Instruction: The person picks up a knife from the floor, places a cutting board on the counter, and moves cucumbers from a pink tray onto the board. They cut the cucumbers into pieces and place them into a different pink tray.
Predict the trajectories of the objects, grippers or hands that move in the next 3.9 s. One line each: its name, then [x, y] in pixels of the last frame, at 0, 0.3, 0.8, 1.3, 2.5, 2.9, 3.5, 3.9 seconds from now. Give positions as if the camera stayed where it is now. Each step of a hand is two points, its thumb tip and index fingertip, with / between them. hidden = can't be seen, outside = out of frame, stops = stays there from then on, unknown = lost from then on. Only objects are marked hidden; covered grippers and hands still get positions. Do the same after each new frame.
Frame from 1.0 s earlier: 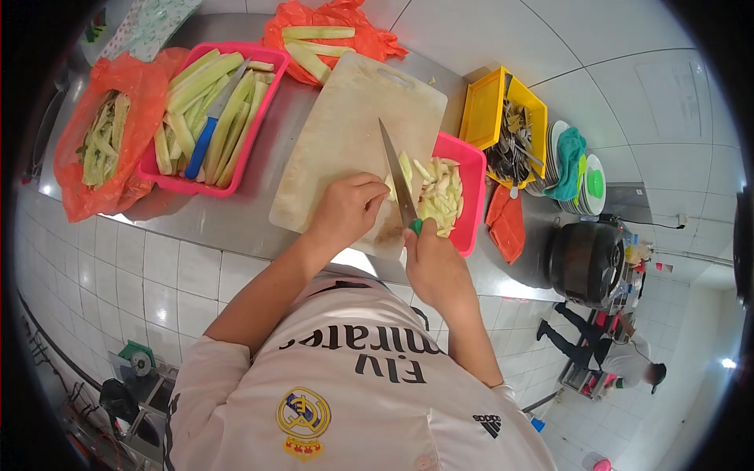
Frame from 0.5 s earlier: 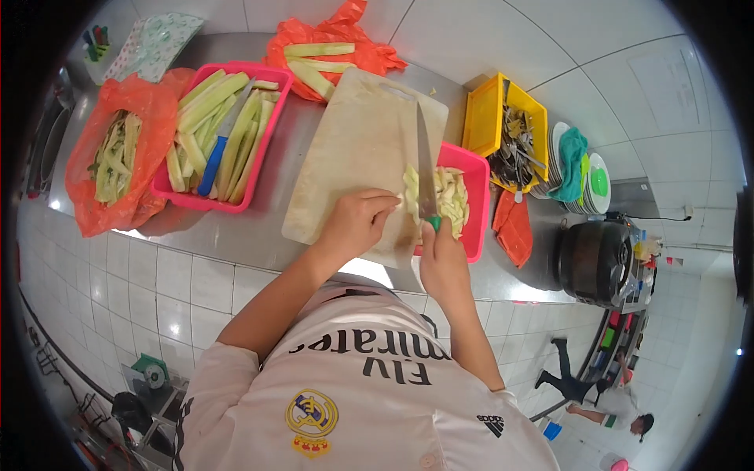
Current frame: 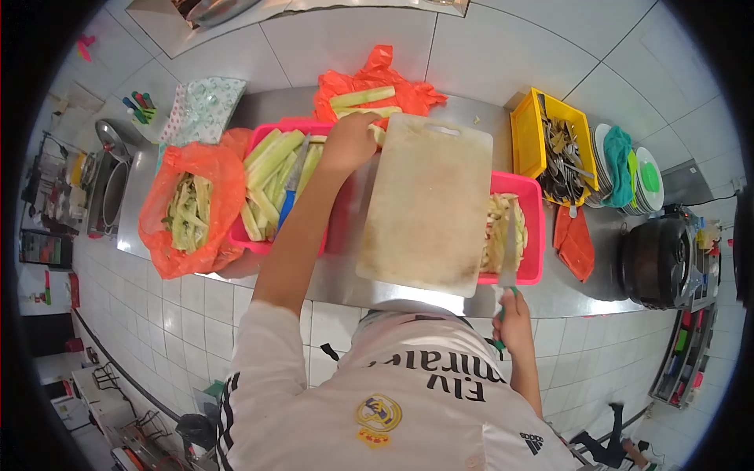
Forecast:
green-handled kitchen knife: [509, 257] [510, 257] [487, 244] [488, 198] [459, 177] [458, 178] [457, 192] [466, 204]
long peeled cucumber piece: [362, 97] [376, 94] [383, 53] [446, 217] [449, 222] [449, 224] [444, 231] [444, 235]
left hand: [371, 128]/[376, 115] [367, 103]/[368, 92] [382, 61]/[376, 58] [437, 249]/[435, 214] [441, 255]/[441, 236] stops
right hand: [509, 289]/[499, 303] [503, 304]/[493, 316] [494, 297]/[498, 295] [501, 246]/[511, 245] [477, 222]/[490, 224] [474, 223]/[486, 223] [471, 241]/[486, 241] [469, 251]/[484, 254]

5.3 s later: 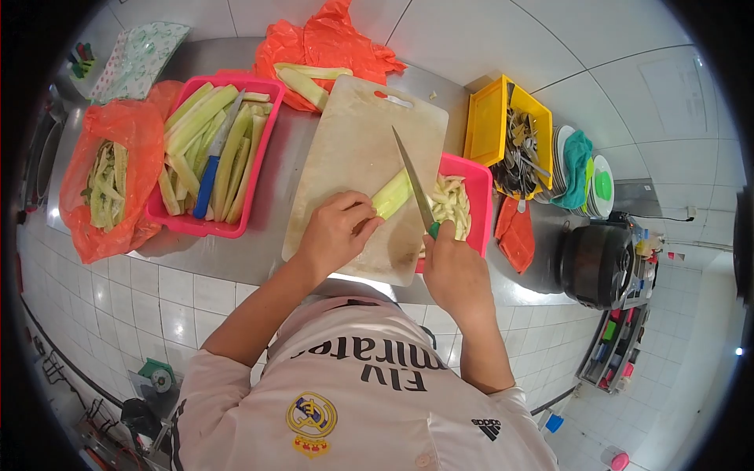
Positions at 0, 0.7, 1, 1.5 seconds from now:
green-handled kitchen knife: [416, 186] [402, 169] [397, 170] [419, 186]
right hand: [428, 240]/[443, 245] [412, 228]/[427, 233] [404, 227]/[420, 233] [412, 238]/[423, 242]

